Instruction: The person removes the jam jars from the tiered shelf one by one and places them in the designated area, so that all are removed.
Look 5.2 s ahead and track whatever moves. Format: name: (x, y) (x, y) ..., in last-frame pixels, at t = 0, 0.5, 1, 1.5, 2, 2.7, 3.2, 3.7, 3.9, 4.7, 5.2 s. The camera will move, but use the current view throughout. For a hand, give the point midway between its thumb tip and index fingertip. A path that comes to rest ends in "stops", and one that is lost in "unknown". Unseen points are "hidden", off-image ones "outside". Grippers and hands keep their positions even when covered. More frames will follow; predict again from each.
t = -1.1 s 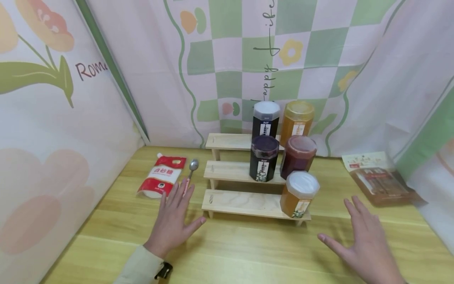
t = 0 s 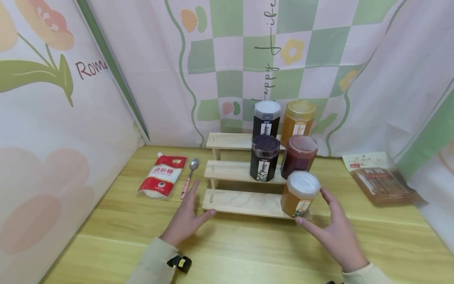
orange jam jar with white lid: (300, 196) (300, 196) (300, 196) (300, 195) (300, 196) (303, 193) (312, 190) (325, 187) (331, 185) (349, 182) (354, 180)
left hand: (215, 194) (218, 196) (222, 195) stops
right hand: (320, 202) (309, 197) (308, 195) (307, 195) (306, 193) (309, 191) (318, 188) (330, 185) (336, 182) (354, 179) (359, 177)

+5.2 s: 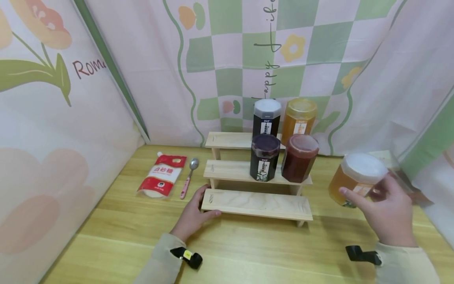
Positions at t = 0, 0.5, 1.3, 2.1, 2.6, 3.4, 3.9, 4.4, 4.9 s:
right hand: (362, 178) (364, 178) (367, 178) (366, 184) (366, 185) (367, 180) (366, 174) (366, 178) (372, 179)

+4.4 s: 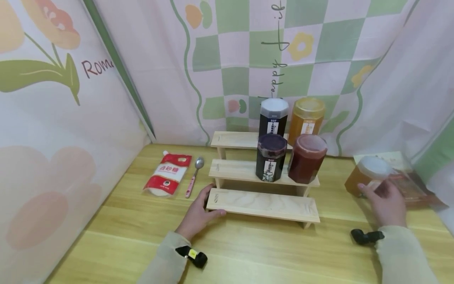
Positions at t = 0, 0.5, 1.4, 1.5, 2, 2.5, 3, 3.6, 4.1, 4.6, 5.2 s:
red jam jar: (307, 159) (307, 159) (307, 159) (307, 159) (307, 159) (307, 159) (307, 159) (307, 159) (308, 158) (311, 159) (323, 160)
right hand: (376, 179) (382, 182) (390, 171) (388, 170) (375, 165) (355, 165) (337, 164) (318, 163) (315, 162) (317, 163) (327, 165)

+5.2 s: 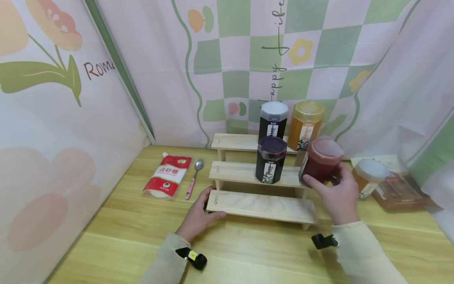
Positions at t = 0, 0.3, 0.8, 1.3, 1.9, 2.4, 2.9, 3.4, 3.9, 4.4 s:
red jam jar: (321, 163) (330, 165) (344, 169) (355, 172) (361, 175) (365, 180) (367, 184) (369, 187) (368, 190) (372, 193)
right hand: (326, 167) (334, 167) (347, 174) (358, 174) (365, 176) (369, 178) (372, 183) (375, 187) (372, 190) (378, 192)

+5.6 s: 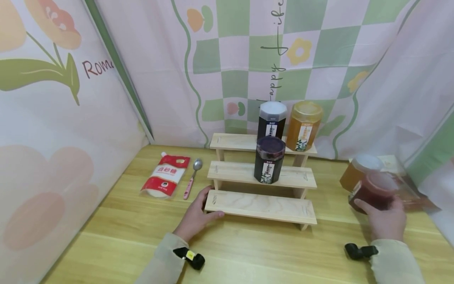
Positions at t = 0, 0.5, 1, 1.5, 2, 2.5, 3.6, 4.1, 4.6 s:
right hand: (377, 194) (379, 192) (386, 186) (393, 180) (374, 172) (341, 165) (281, 164) stops

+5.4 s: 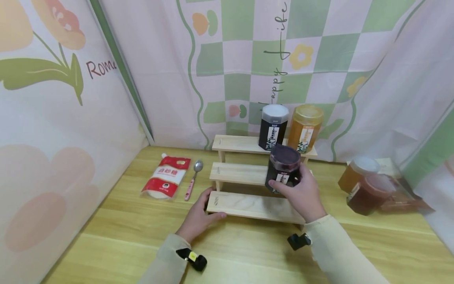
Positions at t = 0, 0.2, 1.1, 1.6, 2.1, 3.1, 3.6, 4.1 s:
dark purple jam jar with dark lid: (283, 168) (289, 171) (312, 180) (326, 183) (338, 187) (358, 199) (364, 206) (368, 210)
right hand: (288, 171) (292, 174) (317, 181) (330, 185) (342, 187) (365, 198) (371, 204) (379, 206)

